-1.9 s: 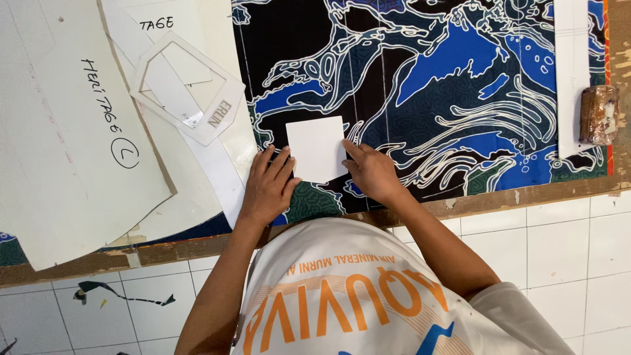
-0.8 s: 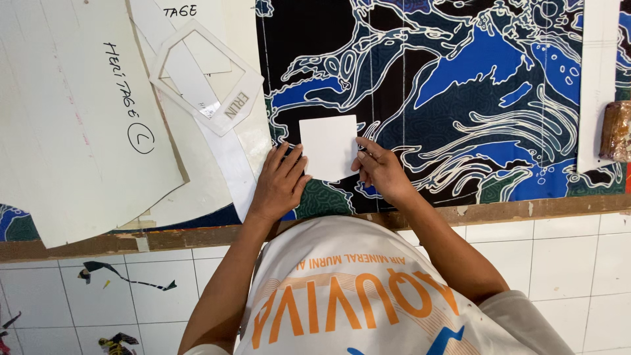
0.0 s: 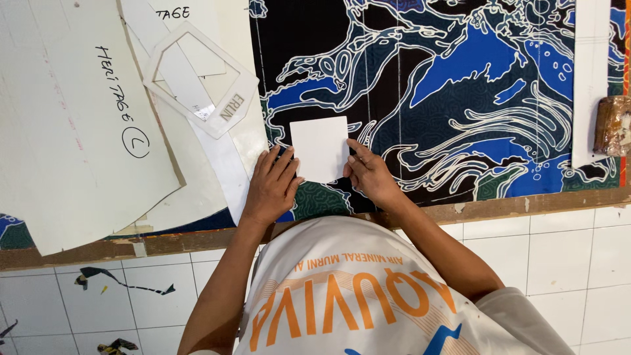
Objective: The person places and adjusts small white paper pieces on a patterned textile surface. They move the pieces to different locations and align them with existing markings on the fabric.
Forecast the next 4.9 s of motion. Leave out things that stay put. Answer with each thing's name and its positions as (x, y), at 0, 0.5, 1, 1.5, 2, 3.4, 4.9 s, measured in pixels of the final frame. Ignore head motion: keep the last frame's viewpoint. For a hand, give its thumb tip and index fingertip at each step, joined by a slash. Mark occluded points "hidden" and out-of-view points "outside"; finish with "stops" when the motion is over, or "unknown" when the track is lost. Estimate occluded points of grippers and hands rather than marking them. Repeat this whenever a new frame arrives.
left hand: (302, 179)/(297, 162) (303, 178)/(299, 162) (319, 169)/(317, 150) (307, 168)/(326, 146) (327, 175)/(320, 145) (332, 178)/(321, 144) (334, 176)/(323, 140)
right hand: (350, 158)/(346, 141) (350, 159)/(347, 142) (347, 162)/(344, 144) (361, 164)/(356, 156) (370, 171)/(362, 155) (355, 168)/(355, 168) (361, 161)/(360, 164)

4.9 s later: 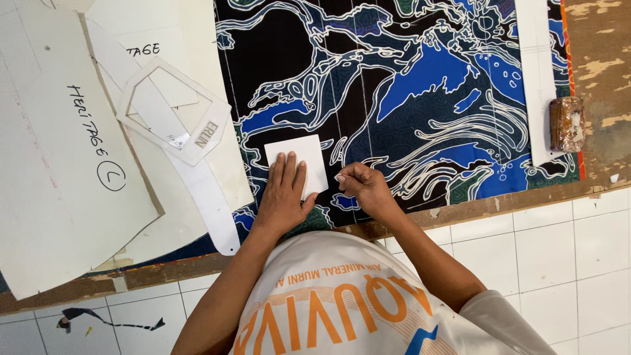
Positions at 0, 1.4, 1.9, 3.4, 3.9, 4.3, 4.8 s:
white pocket-shaped paper template: (297, 168) (293, 169) (298, 173) (285, 182) (283, 183) (357, 132) (304, 206)
small white tailor's chalk: (340, 177) (357, 214) (369, 259) (319, 206) (308, 203) hidden hidden
left hand: (315, 195)/(301, 162) (311, 196)/(297, 164) (312, 195)/(301, 169) (278, 198)/(266, 171) (276, 199)/(265, 173) (220, 187)/(220, 173) (260, 221)/(261, 208)
right hand: (339, 178)/(338, 181) (358, 215)/(354, 211) (372, 261)/(369, 255) (318, 204)/(317, 209) (305, 202)/(307, 205) (378, 174)/(377, 174) (329, 223)/(328, 225)

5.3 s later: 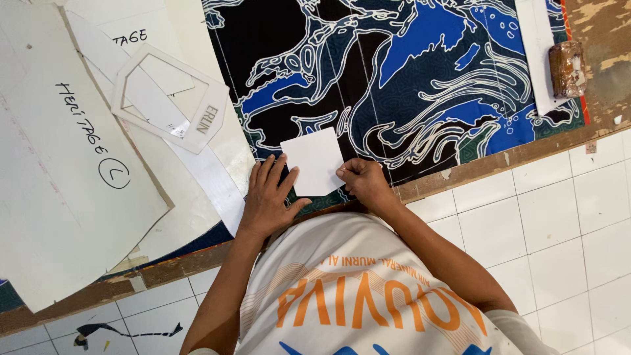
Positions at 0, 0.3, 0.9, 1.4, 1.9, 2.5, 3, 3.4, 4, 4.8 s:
right hand: (338, 172)/(339, 177) (338, 173)/(339, 177) (341, 177)/(341, 178) (341, 179)/(343, 183) (343, 176)/(346, 174) (345, 174)/(344, 171) (347, 173)/(348, 179) (348, 174)/(348, 179) (349, 174)/(349, 181) (352, 171)/(353, 177)

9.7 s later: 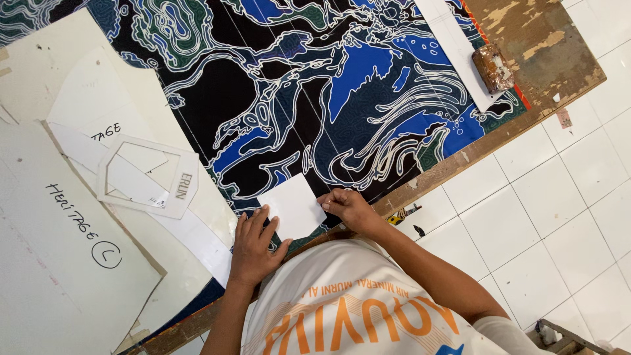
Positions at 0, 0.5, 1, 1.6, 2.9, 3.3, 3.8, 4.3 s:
white pocket-shaped paper template: (292, 207) (292, 206) (292, 205) (291, 206) (294, 203) (298, 205) (294, 206) (324, 205)
left hand: (290, 242)/(277, 222) (289, 240)/(277, 219) (289, 239)/(276, 219) (289, 239)/(276, 219) (291, 236)/(278, 217) (293, 235)/(282, 216) (287, 237)/(279, 215) (313, 230)/(287, 221)
right hand: (324, 204)/(326, 209) (325, 205)/(326, 209) (325, 204)/(325, 207) (323, 203)/(325, 209) (324, 199)/(325, 205) (330, 195)/(332, 202) (317, 212)/(321, 216) (354, 208)/(358, 209)

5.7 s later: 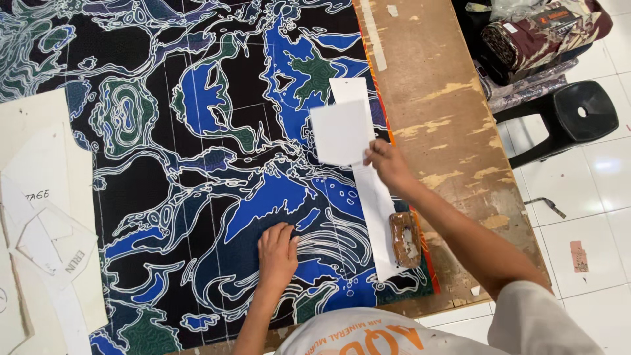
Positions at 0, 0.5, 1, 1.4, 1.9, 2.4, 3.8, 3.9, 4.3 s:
white pocket-shaped paper template: (342, 132) (337, 52) (334, 52) (334, 51) (331, 53) (337, 56) (339, 41) (340, 36) (339, 49)
right hand: (366, 152)/(365, 157) (358, 65)/(356, 64) (359, 64)/(357, 55) (358, 60)/(358, 53) (354, 60)/(355, 53) (364, 65)/(360, 58) (365, 52)/(361, 48) (365, 49)/(361, 45) (366, 55)/(364, 46)

